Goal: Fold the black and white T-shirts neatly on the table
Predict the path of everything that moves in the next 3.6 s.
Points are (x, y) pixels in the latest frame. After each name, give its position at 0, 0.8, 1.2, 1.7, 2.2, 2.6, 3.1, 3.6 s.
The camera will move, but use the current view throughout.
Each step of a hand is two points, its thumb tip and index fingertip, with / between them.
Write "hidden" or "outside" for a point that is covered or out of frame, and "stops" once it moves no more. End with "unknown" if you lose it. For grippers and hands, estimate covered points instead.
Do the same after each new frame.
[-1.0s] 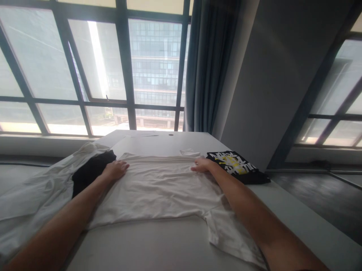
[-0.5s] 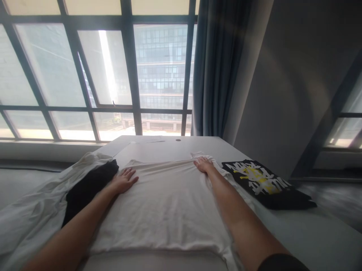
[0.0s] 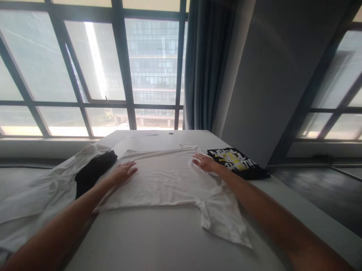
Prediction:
white T-shirt: (165, 175) (167, 179) (165, 180) (164, 180) (162, 178) (162, 179) (163, 180) (163, 193)
left hand: (136, 169)/(136, 163) (111, 210)/(117, 193) (83, 222)/(95, 210) (87, 211)/(90, 206) (95, 203)/(95, 199) (95, 206)/(97, 199) (94, 197)/(91, 198) (87, 196)/(85, 194)
right hand: (192, 161)/(191, 156) (223, 188)/(222, 187) (245, 210)/(232, 202) (230, 192)/(230, 189) (222, 194)/(210, 183) (218, 187)/(215, 185) (218, 185)/(217, 185) (225, 184)/(225, 185)

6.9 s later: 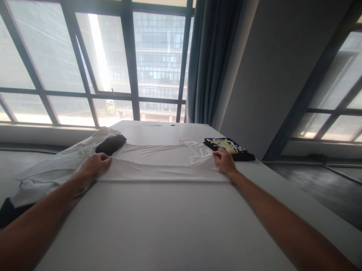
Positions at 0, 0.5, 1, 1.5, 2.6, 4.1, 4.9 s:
left hand: (112, 159)/(108, 161) (115, 161)/(111, 159) (114, 155)/(112, 157) (116, 160)/(113, 159) (126, 165)/(127, 162) unknown
right hand: (214, 155)/(211, 155) (212, 160)/(207, 158) (213, 153)/(209, 153) (208, 153)/(208, 153) (193, 158)/(194, 154) (193, 144)/(196, 143) (202, 135)/(201, 136)

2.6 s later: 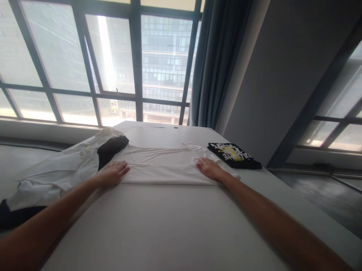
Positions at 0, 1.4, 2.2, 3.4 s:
right hand: (197, 164)/(197, 160) (197, 148)/(200, 147) (207, 140)/(206, 141) (213, 167)/(210, 168)

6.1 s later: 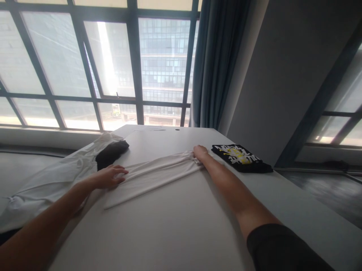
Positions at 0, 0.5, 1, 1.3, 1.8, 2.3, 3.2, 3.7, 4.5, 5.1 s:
white T-shirt: (157, 173) (158, 173) (173, 172) (189, 180) (191, 169) (192, 169) (187, 167) stops
left hand: (127, 180)/(128, 174) (138, 183)/(134, 185) (151, 190)/(157, 187) (166, 219)/(173, 205) (178, 171)/(174, 177) (180, 186)/(178, 180) (176, 161)/(171, 151) (174, 168)/(175, 159) (178, 167)/(174, 159) (172, 188)/(175, 174)

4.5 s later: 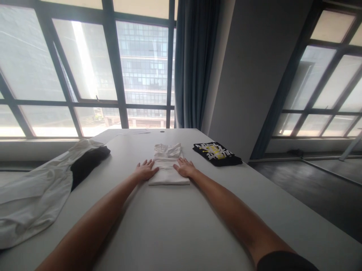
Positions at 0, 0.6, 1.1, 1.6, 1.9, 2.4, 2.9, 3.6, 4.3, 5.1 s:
white T-shirt: (169, 166) (169, 166) (168, 166) (164, 171) (166, 175) (163, 172) stops
left hand: (160, 168)/(157, 161) (153, 188)/(157, 174) (153, 174)/(152, 178) (149, 148)/(147, 150) (153, 169)/(150, 158) (162, 170)/(164, 166) (156, 168)/(149, 162) (148, 161)/(148, 162) (159, 162)/(160, 160) (157, 179)/(156, 169)
right hand: (173, 165)/(177, 159) (189, 177)/(182, 171) (186, 175)/(186, 175) (174, 151)/(173, 152) (173, 154)/(172, 154) (164, 164)/(164, 159) (165, 165)/(170, 159) (170, 163)/(175, 159) (168, 162)/(169, 157) (171, 164)/(177, 154)

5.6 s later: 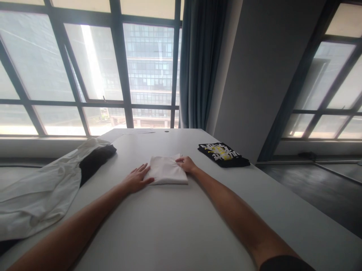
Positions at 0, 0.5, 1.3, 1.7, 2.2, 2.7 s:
white T-shirt: (167, 171) (169, 168) (208, 134) (216, 148) (211, 144) (207, 140)
left hand: (153, 178)/(151, 166) (162, 186)/(167, 175) (158, 177)/(158, 170) (158, 178)/(159, 173) stops
right hand: (178, 164)/(175, 162) (177, 164)/(176, 160) (214, 132)/(216, 128) (226, 153)/(226, 153) unknown

